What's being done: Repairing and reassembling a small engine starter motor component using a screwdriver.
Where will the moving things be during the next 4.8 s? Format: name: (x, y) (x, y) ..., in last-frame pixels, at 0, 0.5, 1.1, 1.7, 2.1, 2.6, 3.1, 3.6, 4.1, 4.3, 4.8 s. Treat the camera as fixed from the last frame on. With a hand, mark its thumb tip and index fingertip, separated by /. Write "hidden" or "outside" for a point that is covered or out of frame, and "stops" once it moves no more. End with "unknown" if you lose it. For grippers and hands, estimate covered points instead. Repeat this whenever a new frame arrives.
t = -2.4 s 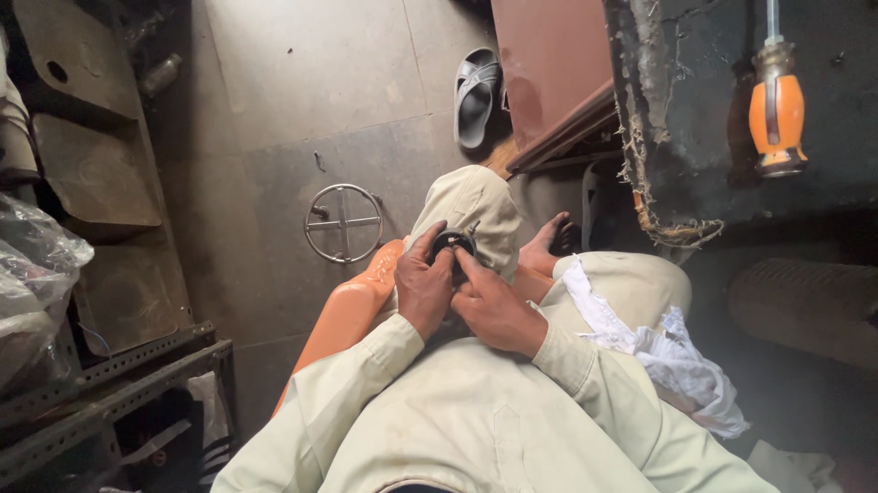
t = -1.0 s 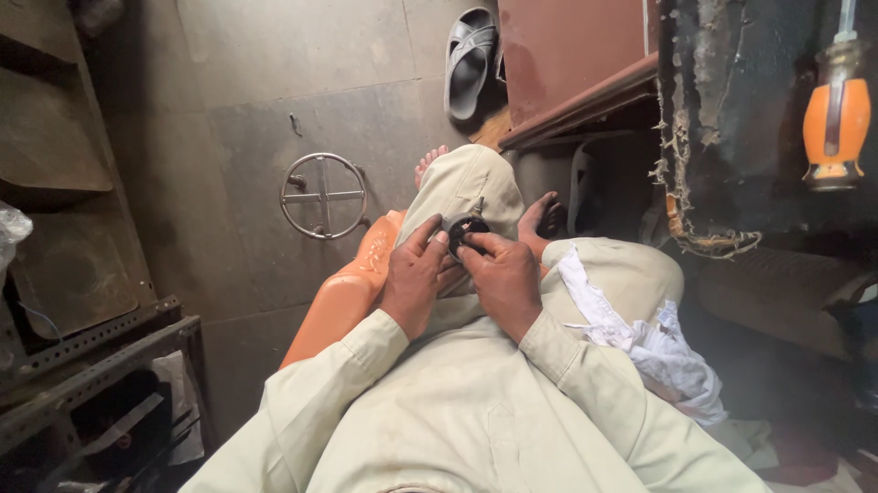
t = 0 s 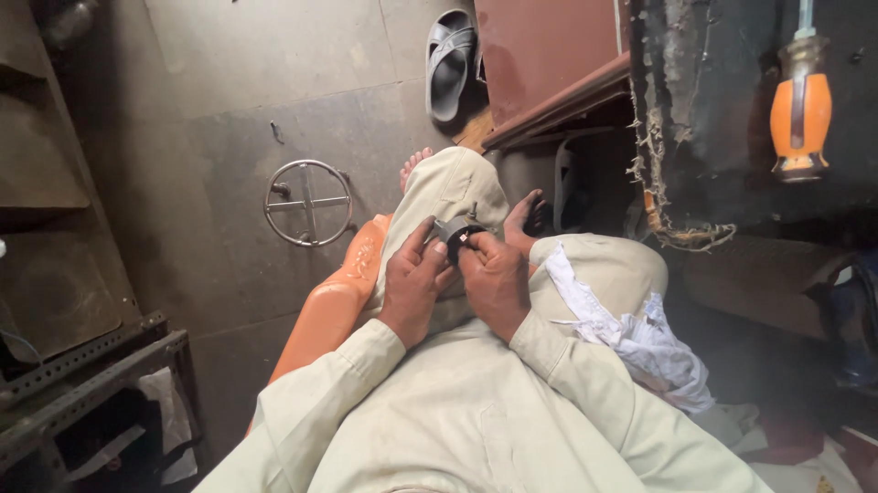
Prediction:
left hand: (440, 242)/(437, 216) (442, 237)/(442, 216) (444, 234)/(449, 213) (454, 242)/(450, 211) (455, 246)/(452, 211) (451, 248)/(454, 216) stops
right hand: (462, 247)/(459, 248) (457, 256)/(451, 256) (451, 265)/(459, 242) (459, 277)/(463, 247) (471, 287)/(454, 260) (474, 290)/(467, 256) (485, 286)/(465, 262) (475, 280)/(474, 263) (473, 284)/(473, 267) (475, 282)/(470, 267) (468, 286)/(457, 262)

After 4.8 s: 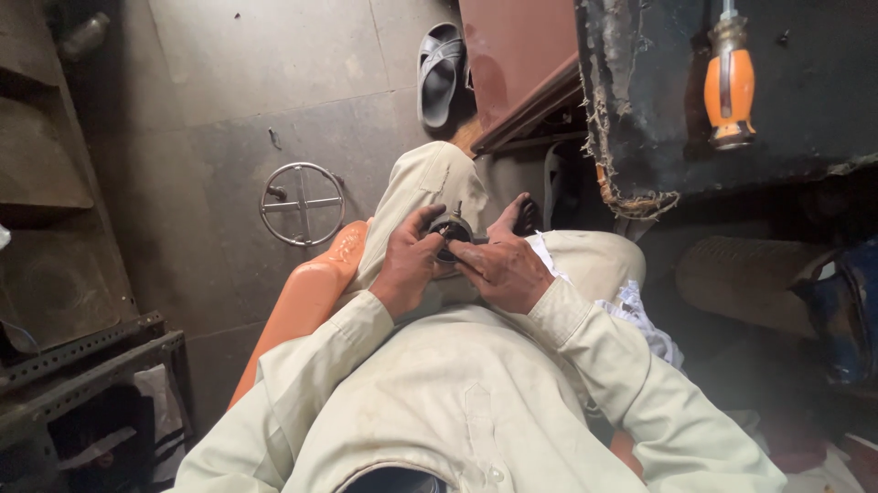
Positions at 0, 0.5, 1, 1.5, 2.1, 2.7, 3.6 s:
left hand: (443, 235)/(446, 207) (427, 225)/(450, 208) (432, 233)/(450, 213) (432, 244)/(450, 210) (438, 222)/(449, 209) (428, 230)/(436, 221) (453, 220)/(457, 213)
right hand: (461, 269)/(451, 246) (460, 269)/(451, 245) (456, 272)/(445, 245) (452, 273)/(440, 244) (457, 265)/(456, 244) (475, 267)/(482, 229) (503, 249)/(504, 219)

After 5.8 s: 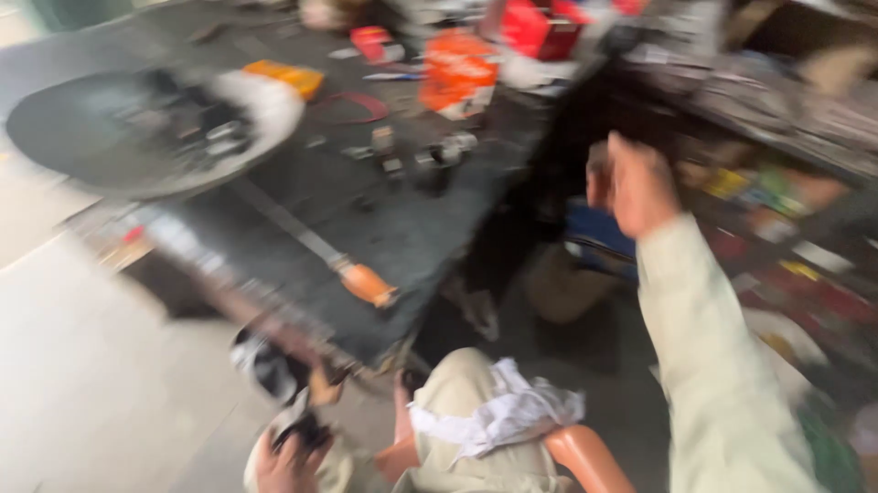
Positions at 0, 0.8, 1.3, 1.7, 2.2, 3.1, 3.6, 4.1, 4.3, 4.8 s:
round metal starter motor end cap: (302, 431) (312, 420) (312, 421) (314, 418) (318, 416) (316, 413) (317, 407) (310, 406) (305, 415) (289, 418)
left hand: (316, 446)/(313, 434) (311, 425)/(310, 411) (310, 425)/(307, 412) (313, 421)/(310, 408) (320, 420)/(316, 404) (316, 413)/(315, 400) (316, 412)/(314, 395) (308, 407)/(307, 394) (303, 415)/(303, 400) (285, 422)/(282, 410)
right hand: (617, 138)/(602, 162) (439, 76)/(417, 117) (447, 96)/(441, 109) (372, 175)/(368, 173) (377, 30)/(363, 60) (410, 208)/(402, 215) (409, 203)/(401, 211) (367, 114)/(380, 44) (338, 93)/(343, 51) (381, 302)/(367, 284)

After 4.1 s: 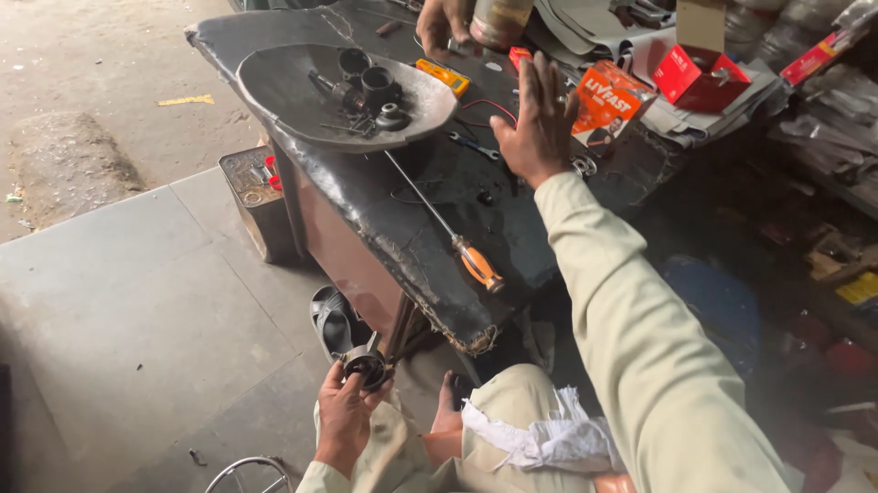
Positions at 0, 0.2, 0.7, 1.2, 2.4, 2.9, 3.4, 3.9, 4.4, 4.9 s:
round metal starter motor end cap: (364, 368) (358, 375) (347, 372) (361, 376) (372, 375) (373, 378) stops
left hand: (362, 368)/(363, 357) (357, 374)/(359, 361) (344, 373)/(343, 363) (360, 378)/(355, 365) (368, 387)/(360, 364) (368, 390)/(359, 364) (370, 388)/(362, 363) (378, 389)/(371, 364) stops
right hand: (494, 116)/(527, 57) (469, 94)/(484, 59) (492, 273)/(475, 257) (398, 419)/(400, 432) (383, 433)/(391, 435) (400, 417)/(405, 430) (405, 401)/(409, 427) (399, 396)/(406, 418) stops

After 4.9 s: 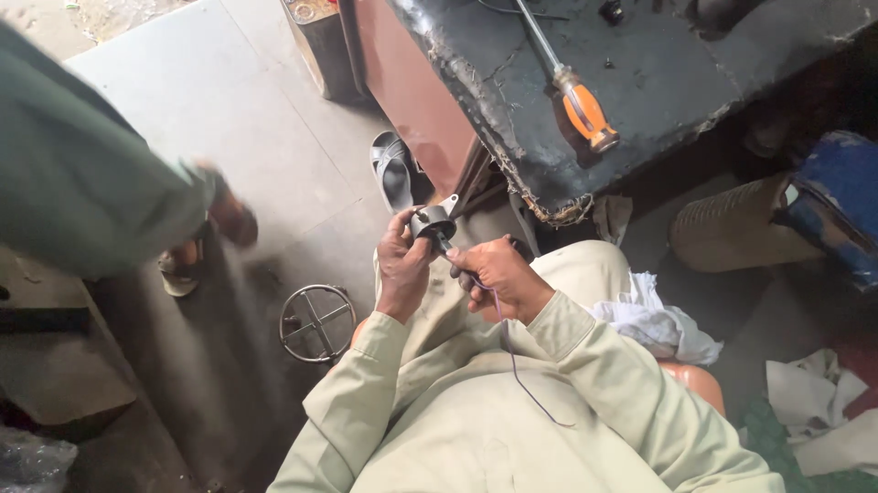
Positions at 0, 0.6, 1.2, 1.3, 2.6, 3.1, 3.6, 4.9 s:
round metal starter motor end cap: (434, 225) (435, 227) (422, 235) (421, 236) (438, 221) (437, 219) (431, 219) (416, 220)
long orange-handled screwdriver: (561, 74) (561, 74) (561, 74) (561, 74) (561, 74) (561, 74) (561, 74) (718, 261)
metal alligator clip with wire: (451, 253) (455, 261) (564, 148) (538, 145) (541, 137) stops
left hand: (428, 234)/(425, 210) (426, 236)/(423, 209) (423, 231)/(424, 223) (423, 231)/(424, 223) (431, 223)/(438, 215) (428, 224)/(436, 215) (423, 222)/(434, 217) (414, 219)/(416, 208)
right hand: (452, 250)/(457, 272) (468, 246)/(466, 275) (575, 178)/(585, 162) (540, 175)/(549, 151) (452, 268)/(449, 250) (467, 245)/(470, 233) (540, 75)/(553, 60) (813, 327)/(798, 294)

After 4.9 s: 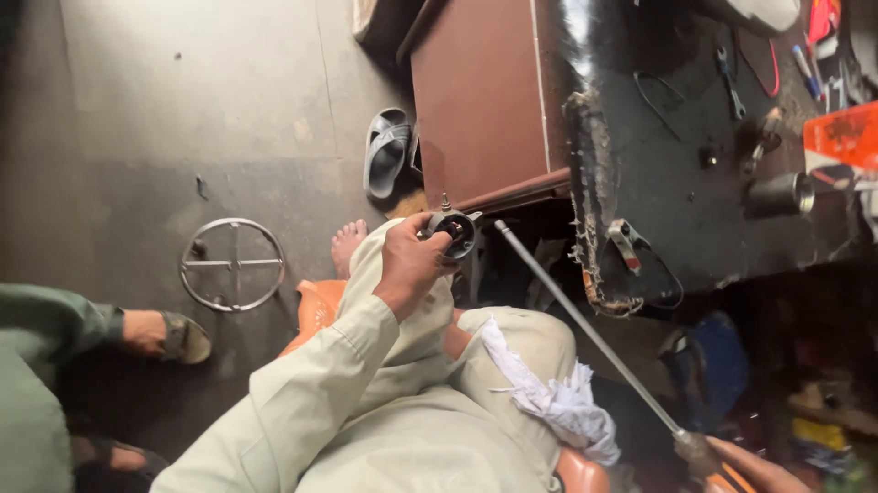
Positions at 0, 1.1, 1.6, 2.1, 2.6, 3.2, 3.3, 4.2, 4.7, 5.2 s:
round metal starter motor end cap: (451, 234) (461, 230) (457, 238) (452, 241) (455, 245) (464, 250) (468, 253) (472, 263) stops
long orange-handled screwdriver: (638, 381) (586, 374) (573, 370) (598, 347) (629, 324) (558, 330) (547, 331) (498, 284) (492, 288) (490, 288)
left hand: (452, 233)/(454, 222) (453, 237)/(451, 210) (450, 246)/(454, 221) (448, 243)/(455, 227) (450, 247)/(461, 232) (458, 246)/(467, 239) (463, 248)/(472, 242) (470, 257)/(478, 254) (467, 264)/(476, 265) (466, 265)/(474, 264)
right hand: (701, 471)/(696, 439) (653, 408)/(628, 404) (621, 434)/(620, 393) (684, 431)/(698, 389) (721, 382)/(769, 330) (648, 377)/(645, 338) (539, 340)/(543, 304) (482, 291)/(478, 268) (480, 297)/(478, 275) (478, 297)/(475, 277)

